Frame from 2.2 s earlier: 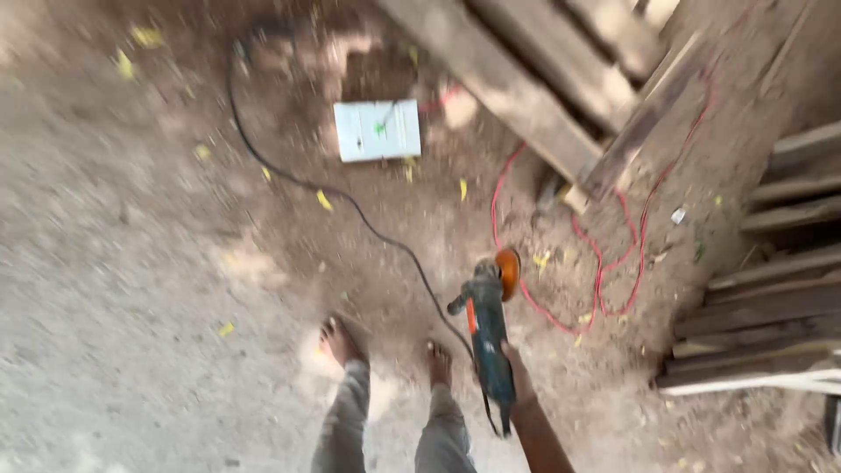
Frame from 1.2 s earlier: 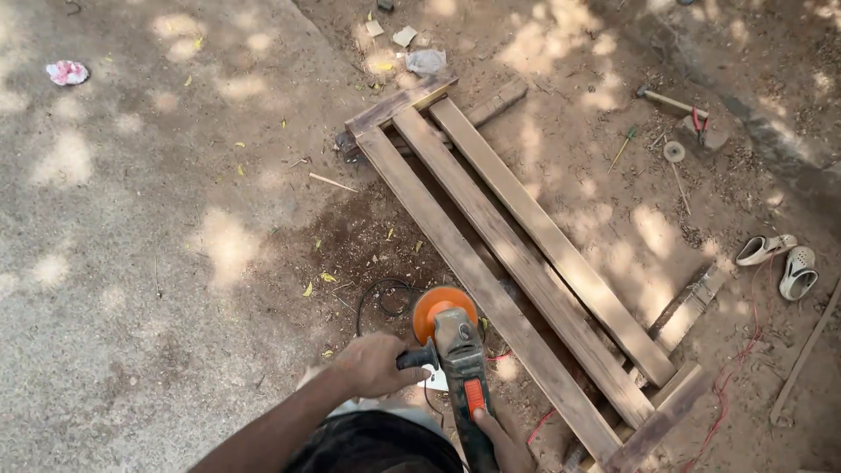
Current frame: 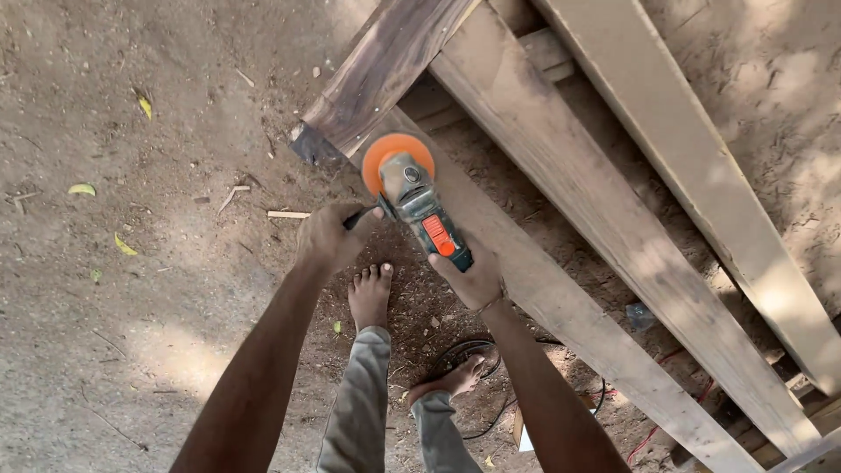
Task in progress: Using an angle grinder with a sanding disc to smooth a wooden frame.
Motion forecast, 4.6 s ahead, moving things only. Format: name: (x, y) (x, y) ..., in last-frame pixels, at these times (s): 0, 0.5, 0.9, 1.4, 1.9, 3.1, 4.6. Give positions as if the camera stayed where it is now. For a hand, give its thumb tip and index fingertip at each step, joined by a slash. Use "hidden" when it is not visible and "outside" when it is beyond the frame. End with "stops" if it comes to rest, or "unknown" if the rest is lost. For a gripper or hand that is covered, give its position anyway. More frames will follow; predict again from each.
angle grinder with orange sanding disc: (418, 204) (430, 202) (421, 188) (427, 183) (471, 215) (484, 216) (516, 292)
left hand: (382, 214)/(369, 219) (390, 208)/(384, 205) (385, 198)/(376, 196) (387, 191)/(379, 194) (435, 223)/(424, 221) (449, 222)/(439, 217) (489, 295)/(477, 296)
right hand: (430, 258)/(448, 231) (443, 255)/(459, 226) (436, 246)/(450, 220) (442, 238)/(456, 213) (481, 268)/(491, 246) (492, 271)/(502, 247) (514, 341)/(525, 319)

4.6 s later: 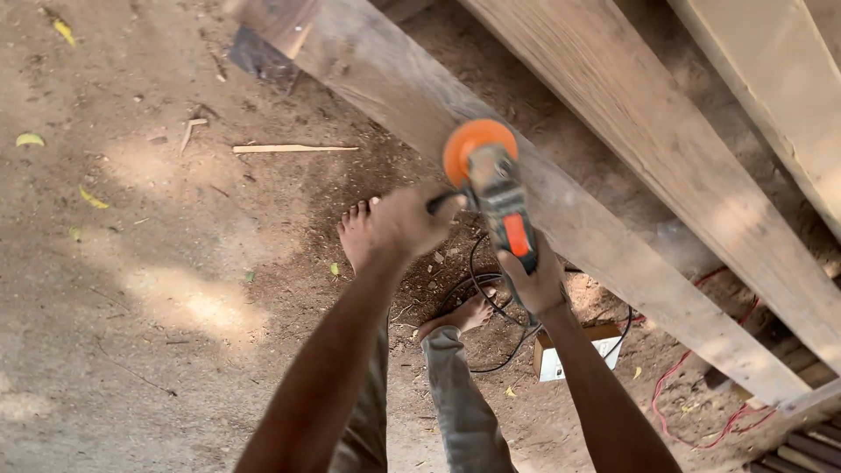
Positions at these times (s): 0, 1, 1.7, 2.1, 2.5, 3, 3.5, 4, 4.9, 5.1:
angle grinder with orange sanding disc: (499, 197) (388, 81) (375, 119) (342, 66) (405, 130) (453, 215) (323, 127) (469, 223) (369, 211) (308, 154)
left hand: (461, 203)/(451, 206) (335, 87)/(332, 85) (326, 129)/(321, 128) (296, 85)/(290, 83) (362, 139)/(355, 135) (412, 210)/(407, 205) (272, 138)/(269, 137) (432, 223)/(424, 214) (326, 215)/(322, 209) (259, 155)/(260, 155)
right hand: (502, 256)/(518, 230) (403, 143)/(426, 106) (392, 185)/(419, 143) (369, 140)/(394, 105) (413, 194)/(440, 156) (452, 268)/(473, 242) (343, 193)/(368, 161) (470, 274)/(491, 243) (379, 271)/(403, 232) (335, 222)/(360, 179)

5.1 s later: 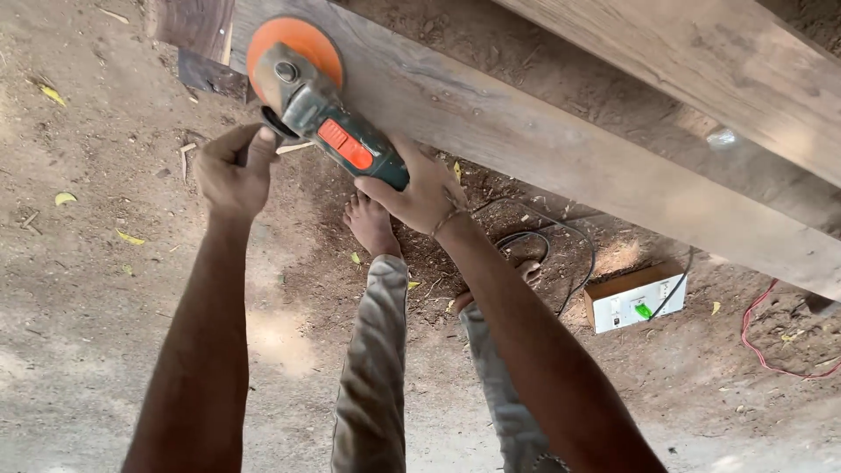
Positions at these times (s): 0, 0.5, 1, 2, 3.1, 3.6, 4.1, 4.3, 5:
angle grinder with orange sanding disc: (319, 116) (503, 168) (599, 211) (578, 214) (675, 241) (697, 246) (681, 251) (673, 255) (604, 270)
left hand: (269, 127)/(272, 128) (459, 177)/(445, 172) (570, 218)/(551, 213) (566, 207)/(555, 201) (692, 234)/(681, 227) (711, 235)/(702, 229) (699, 244)/(688, 235) (686, 248)/(676, 239) (620, 271)/(605, 262)
right hand: (361, 188)/(382, 135) (519, 236)/(541, 193) (613, 269)/(626, 233) (584, 273)/(578, 245) (662, 280)/(632, 269) (682, 282)/(655, 276) (667, 289)/(635, 280) (662, 295)/(634, 282) (594, 321)/(562, 300)

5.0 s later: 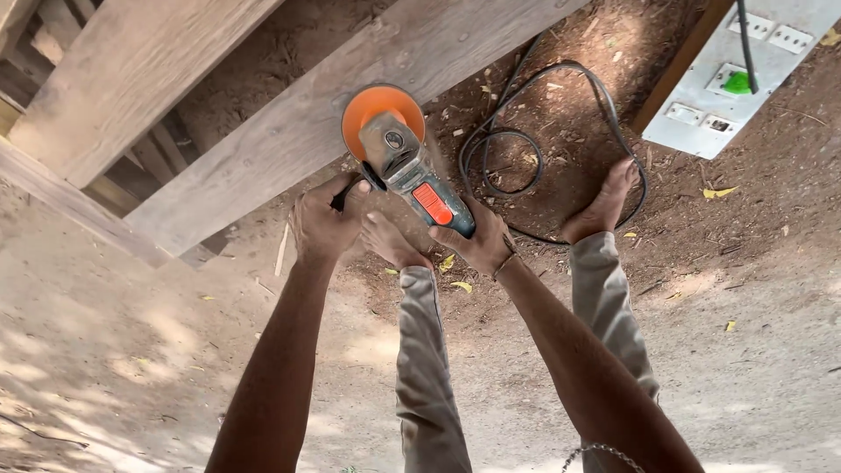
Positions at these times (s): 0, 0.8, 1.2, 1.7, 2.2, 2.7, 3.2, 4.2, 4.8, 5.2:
angle grinder with orange sanding disc: (409, 171) (263, 196) (374, 173) (177, 215) (261, 175) (310, 135) (398, 88) (472, 99) (289, 185) (348, 105)
left hand: (368, 182)/(362, 181) (228, 218)/(240, 208) (323, 189)/(332, 189) (173, 236)/(195, 236) (246, 202)/(257, 196) (285, 170)/(297, 165) (366, 127)/(377, 124) (418, 135)/(429, 144) (292, 219)/(313, 221) (333, 142)/(345, 145)
right hand: (433, 235)/(452, 212) (293, 251)/(325, 213) (398, 237)/(428, 214) (196, 256)/(217, 220) (291, 222)/(303, 176) (352, 188)/(373, 142) (450, 142)/(468, 99) (524, 165)/(542, 131) (311, 221)/(322, 178) (393, 148)/(403, 95)

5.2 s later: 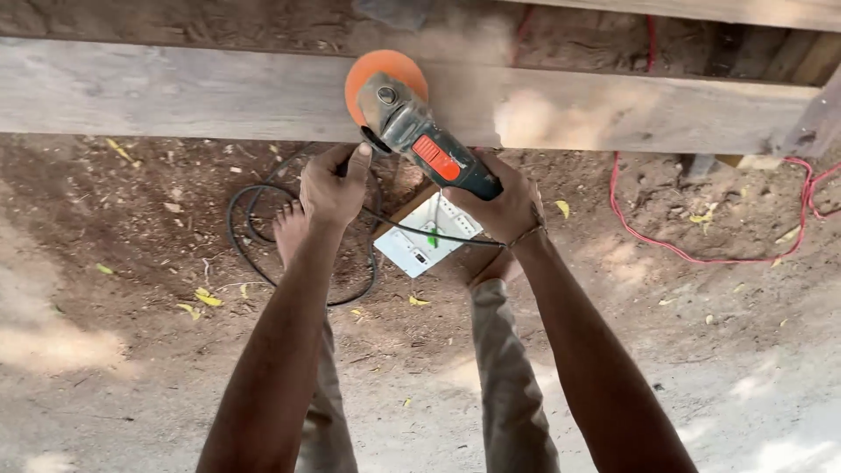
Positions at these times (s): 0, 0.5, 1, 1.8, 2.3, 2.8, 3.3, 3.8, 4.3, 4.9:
angle grinder with orange sanding disc: (410, 129) (517, 124) (646, 144) (520, 147) (339, 154) (556, 202) (645, 195) (567, 199) (494, 197) (555, 198)
left hand: (368, 146)/(363, 151) (479, 138)/(470, 147) (607, 152)/(584, 161) (502, 144)/(478, 152) (288, 156)/(274, 168) (536, 194)/(507, 196) (637, 182)/(604, 179) (559, 191)/(533, 186) (471, 196)/(449, 191) (541, 193)/(514, 193)
right hand: (447, 195)/(463, 156) (547, 189)/(567, 152) (664, 211)/(679, 181) (500, 217)/(521, 189) (366, 232)/(381, 203) (538, 262)/(543, 253) (617, 252)/(603, 242) (550, 258)/(544, 247) (489, 265)/(488, 248) (540, 260)/(533, 247)

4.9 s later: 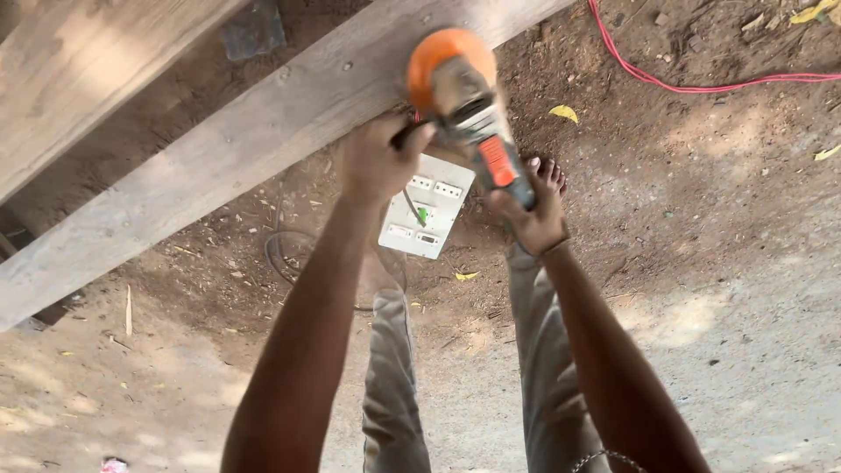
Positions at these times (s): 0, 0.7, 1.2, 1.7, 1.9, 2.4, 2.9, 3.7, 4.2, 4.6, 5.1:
angle grinder with orange sanding disc: (476, 122) (411, 150) (350, 182) (244, 230) (301, 169) (430, 85) (610, 14) (683, 35) (609, 81) (532, 80) (530, 76)
left hand: (432, 127)/(417, 140) (366, 164)/(359, 163) (306, 196)/(300, 198) (222, 256)/(237, 257) (272, 200)/(279, 200) (389, 117)/(395, 124) (551, 52)/(542, 67) (620, 41)/(593, 60) (562, 75)/(536, 90) (479, 75)/(471, 78) (484, 68)/(472, 67)
right hand: (492, 197)/(501, 183) (437, 217)/(451, 196) (383, 242)/(396, 223) (287, 280)/(315, 243) (347, 224)/(374, 198) (492, 145)/(527, 120) (669, 92)/(693, 69) (681, 134)/(688, 125) (613, 169)/(618, 163) (541, 171)/(554, 153) (531, 169)/(538, 157)

